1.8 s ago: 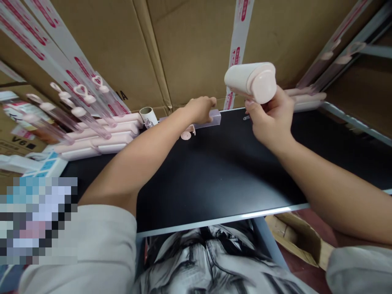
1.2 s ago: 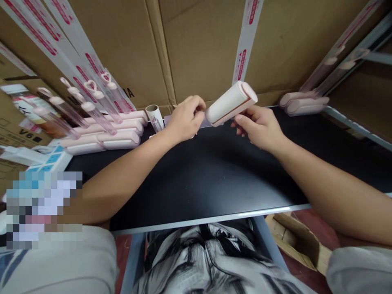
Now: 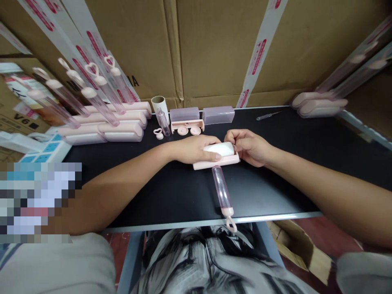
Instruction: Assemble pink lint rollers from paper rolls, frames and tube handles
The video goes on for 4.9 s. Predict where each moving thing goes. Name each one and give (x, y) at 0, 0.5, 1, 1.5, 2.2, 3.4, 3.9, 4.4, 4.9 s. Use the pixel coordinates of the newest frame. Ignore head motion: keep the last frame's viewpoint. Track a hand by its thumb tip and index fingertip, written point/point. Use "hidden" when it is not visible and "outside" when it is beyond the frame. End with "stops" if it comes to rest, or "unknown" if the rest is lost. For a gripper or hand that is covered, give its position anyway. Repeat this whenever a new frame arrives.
white paper roll: (217, 149) (217, 145) (214, 135) (214, 130) (213, 125) (214, 118) (263, 95) (264, 115) (267, 114)
pink roller frame: (217, 163) (220, 161) (218, 159) (213, 155) stops
clear purple tube handle: (222, 188) (227, 185) (230, 179) (223, 175) stops
pink heart loop cap: (230, 219) (240, 215) (246, 204) (237, 200) stops
pink round end disc: hidden hidden hidden hidden hidden hidden (203, 116) (210, 128) (216, 137)
left hand: (223, 161)/(220, 153) (224, 155)/(220, 145) (216, 145)/(216, 127) (214, 143)/(203, 119) (214, 135)/(190, 118) (210, 106)/(192, 116) (223, 118)/(206, 117) (213, 143)/(216, 135) (217, 138)/(216, 137)
right hand: (233, 151)/(236, 146) (232, 149)/(240, 146) (225, 146)/(229, 141) (230, 133)/(226, 127) (233, 134)/(230, 125) (231, 133)/(230, 116) (271, 91)/(273, 79) (261, 110)/(262, 99) (264, 100)/(268, 96)

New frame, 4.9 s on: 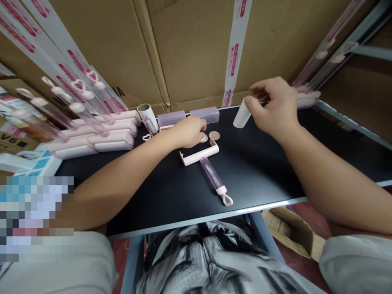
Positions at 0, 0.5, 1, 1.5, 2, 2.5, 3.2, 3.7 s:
pink roller frame: (201, 155) (205, 126) (211, 130) (216, 119) (219, 124) (207, 128) stops
clear purple tube handle: (211, 173) (214, 139) (224, 132) (253, 87) (229, 111) (216, 142) (202, 129) (239, 116)
pink heart loop cap: (225, 196) (235, 156) hidden hidden hidden hidden (243, 119) hidden
left hand: (204, 139)/(204, 138) (209, 125)/(202, 126) (226, 131)/(223, 134) (206, 119)/(207, 119) (211, 124)/(215, 119) (212, 144)/(207, 139) (211, 135)/(206, 128) (243, 114)/(237, 110)
right hand: (241, 100)/(245, 96) (210, 148)/(217, 150) (223, 145)/(222, 141) (249, 92)/(250, 101) (226, 116)/(229, 118) (211, 145)/(219, 150) (235, 125)/(236, 122) (246, 133)/(240, 132)

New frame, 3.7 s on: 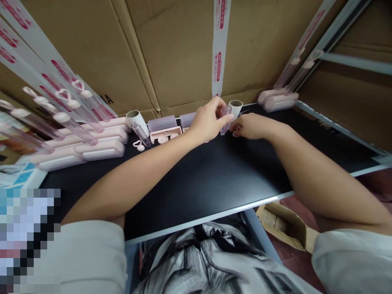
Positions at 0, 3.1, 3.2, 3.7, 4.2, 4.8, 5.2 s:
clear purple tube handle: (225, 119) (209, 128) stops
translucent purple roller cover: hidden (289, 78) (263, 85) (179, 138) (164, 148) (155, 156) (155, 156)
white paper roll: hidden hidden hidden (221, 122) (208, 141) (183, 165) (187, 183)
pink roller frame: hidden (301, 69) (276, 76) (229, 112) (214, 134) (192, 173) (193, 194)
clear purple tube handle: hidden (334, 51) (318, 48) (253, 98) (240, 115) (216, 194) (209, 225)
pink heart loop cap: hidden hidden hidden (270, 86) (259, 103) (244, 217) (226, 261)
left hand: (230, 118)/(224, 114) (213, 156)/(212, 145) (216, 152)/(213, 131) (188, 146)/(180, 127) (194, 160)/(191, 131) (198, 167)/(197, 151) (206, 189)/(202, 178)
right hand: (235, 134)/(230, 134) (317, 57)/(317, 58) (286, 65)/(286, 71) (227, 107)/(226, 110) (218, 125)/(215, 130) (215, 149)/(207, 141) (207, 180)/(208, 170)

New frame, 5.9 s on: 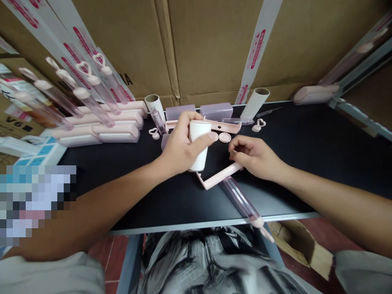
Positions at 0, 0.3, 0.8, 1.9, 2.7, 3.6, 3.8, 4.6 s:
white paper roll: (198, 145) (187, 132) (215, 126) (212, 139) (148, 133) (145, 138) stops
pink roller frame: (220, 176) (224, 171) (222, 180) (222, 180) (222, 180) (226, 172) (223, 190) (196, 150)
clear purple tube handle: (239, 198) (244, 193) (245, 198) (245, 198) (245, 198) (239, 183) (246, 196) (271, 162)
pink heart loop cap: (262, 228) (266, 220) (267, 227) (267, 227) (267, 227) (276, 220) hidden hidden
pink round end disc: hidden hidden (177, 117) (177, 166) (174, 171) stops
left hand: (214, 136)/(201, 125) (191, 103)/(183, 108) (213, 112)/(181, 105) (181, 172)/(178, 162) (145, 120)/(142, 110) (195, 162)/(194, 163) (216, 170)/(212, 171) (189, 159)/(187, 162)
right hand: (231, 157)/(232, 155) (233, 150)/(230, 147) (232, 146)/(229, 123) (225, 131)/(225, 124) (214, 161)/(209, 144) (238, 189)/(253, 189) (237, 190)/(247, 192) (254, 165)/(269, 169)

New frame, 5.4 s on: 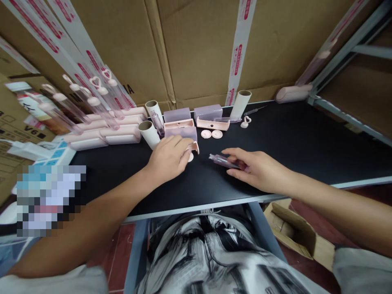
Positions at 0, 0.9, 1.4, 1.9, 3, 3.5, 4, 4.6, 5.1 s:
pink roller frame: (190, 147) (179, 150) stops
clear purple tube handle: (224, 162) (210, 183) (173, 141) (171, 165) (174, 158) (174, 160) (174, 160) (166, 137) (175, 142)
pink heart loop cap: hidden hidden (209, 163) (196, 160) (197, 161) (197, 161) (188, 158) (192, 142) (197, 143)
left hand: (189, 151)/(192, 145) (205, 185)/(202, 182) (182, 148)/(176, 137) (165, 170)/(175, 159) (180, 154)/(177, 137) (127, 112)/(130, 115) (167, 141)/(167, 130) (152, 124)/(142, 131) (169, 134)/(159, 133)
right hand: (228, 171)/(220, 156) (205, 184)/(221, 190) (209, 168)/(220, 172) (197, 163)/(212, 168) (253, 121)/(248, 121) (241, 125)/(242, 125) (188, 160)/(187, 152) (196, 143)/(199, 142) (197, 140)/(195, 142)

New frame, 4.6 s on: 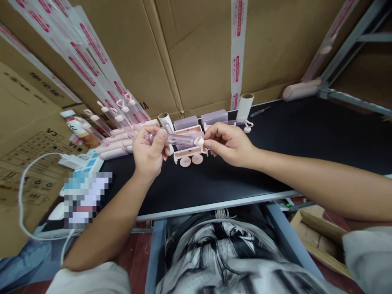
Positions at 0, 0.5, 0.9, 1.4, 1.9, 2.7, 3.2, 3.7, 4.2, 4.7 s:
white paper roll: (162, 139) (162, 139) (162, 139) (162, 139) (162, 139) (165, 141) (185, 142) (200, 133) (198, 139) (199, 138)
clear purple tube handle: (178, 140) (185, 143) (194, 147) (194, 155) (194, 156) (202, 171) (200, 165) stops
pink heart loop cap: (201, 143) (205, 143) (209, 139) (209, 145) (209, 151) hidden hidden (217, 158) hidden hidden
left hand: (166, 129)/(158, 136) (180, 136)/(171, 137) (197, 154)/(188, 151) (199, 162)/(196, 156) (199, 163)/(196, 156) (169, 143)/(163, 132) (189, 149)/(166, 143) (182, 156)/(182, 146) (186, 166)/(193, 157) (183, 161)/(183, 155)
right hand: (203, 143)/(207, 142) (204, 140)/(203, 142) (203, 138)/(202, 142) (205, 147)/(205, 152) (203, 143)/(204, 153) (209, 172)/(203, 164) (197, 168)/(191, 142) (203, 146)/(201, 136) (202, 151)/(200, 140) (203, 150)/(200, 139)

